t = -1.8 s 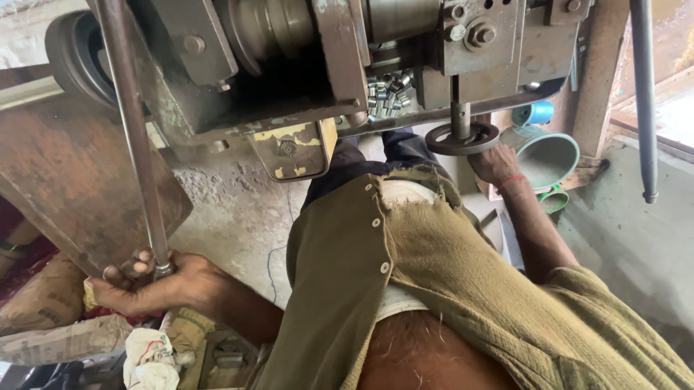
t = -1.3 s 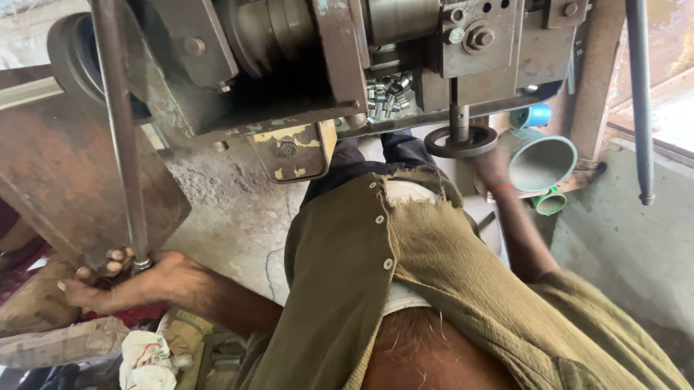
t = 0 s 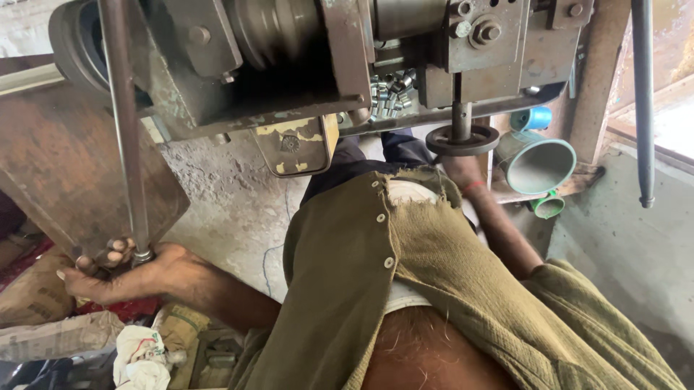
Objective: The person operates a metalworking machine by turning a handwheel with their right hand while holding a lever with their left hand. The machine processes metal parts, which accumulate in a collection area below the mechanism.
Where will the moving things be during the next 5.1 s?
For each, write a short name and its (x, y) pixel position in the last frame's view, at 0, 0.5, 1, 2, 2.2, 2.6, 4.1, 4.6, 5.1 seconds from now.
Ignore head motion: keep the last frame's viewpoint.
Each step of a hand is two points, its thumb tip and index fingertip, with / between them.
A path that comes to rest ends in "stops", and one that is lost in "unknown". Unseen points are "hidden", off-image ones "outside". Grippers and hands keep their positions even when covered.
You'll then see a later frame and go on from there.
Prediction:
long steel lever: (127, 130) (149, 136) (131, 130) stops
left hand: (65, 277)/(85, 261) (81, 273)/(98, 257) (59, 276)/(82, 260) (65, 276)/(86, 259) (63, 276)/(89, 260) (68, 279)/(83, 263) (67, 280)/(91, 265) (62, 272)/(87, 257) (62, 277)/(85, 259)
right hand: (443, 146)/(442, 150) (459, 152)/(449, 147) (463, 152)/(458, 147) (500, 147)/(473, 152) (432, 157)/(433, 167) (444, 155)/(435, 156) (516, 141)/(482, 153) (482, 166)/(470, 167) (440, 154)/(435, 148)

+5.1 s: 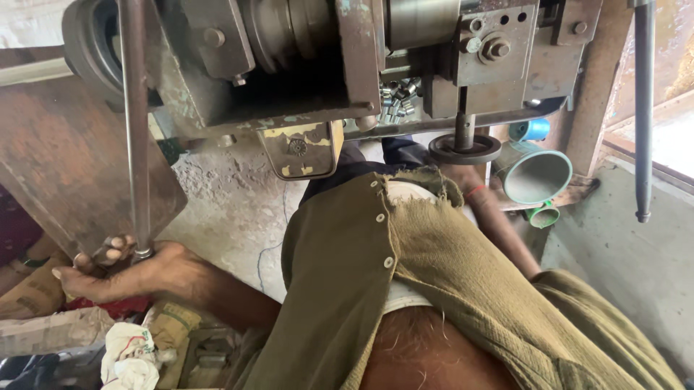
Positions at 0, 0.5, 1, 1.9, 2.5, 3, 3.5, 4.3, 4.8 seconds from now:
right hand: (438, 158)/(433, 152) (450, 161)/(445, 160) (523, 140)/(483, 153) (445, 161)/(438, 156) (460, 157)/(452, 154) (518, 140)/(479, 147) (483, 153)/(460, 165) (455, 153)/(453, 149) (434, 159)/(437, 149)

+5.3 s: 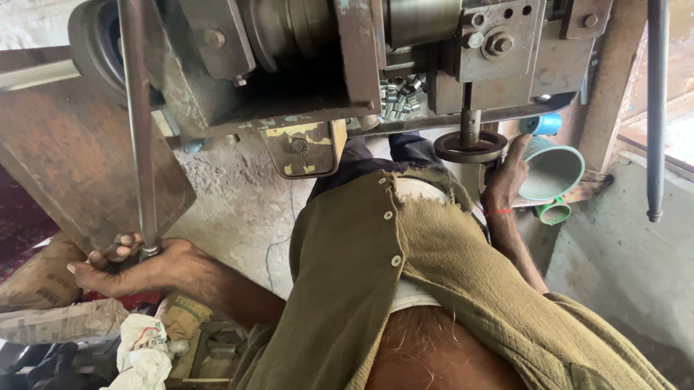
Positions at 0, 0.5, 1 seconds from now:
right hand: (530, 137)/(491, 148) (460, 157)/(451, 167) (450, 161)/(446, 156)

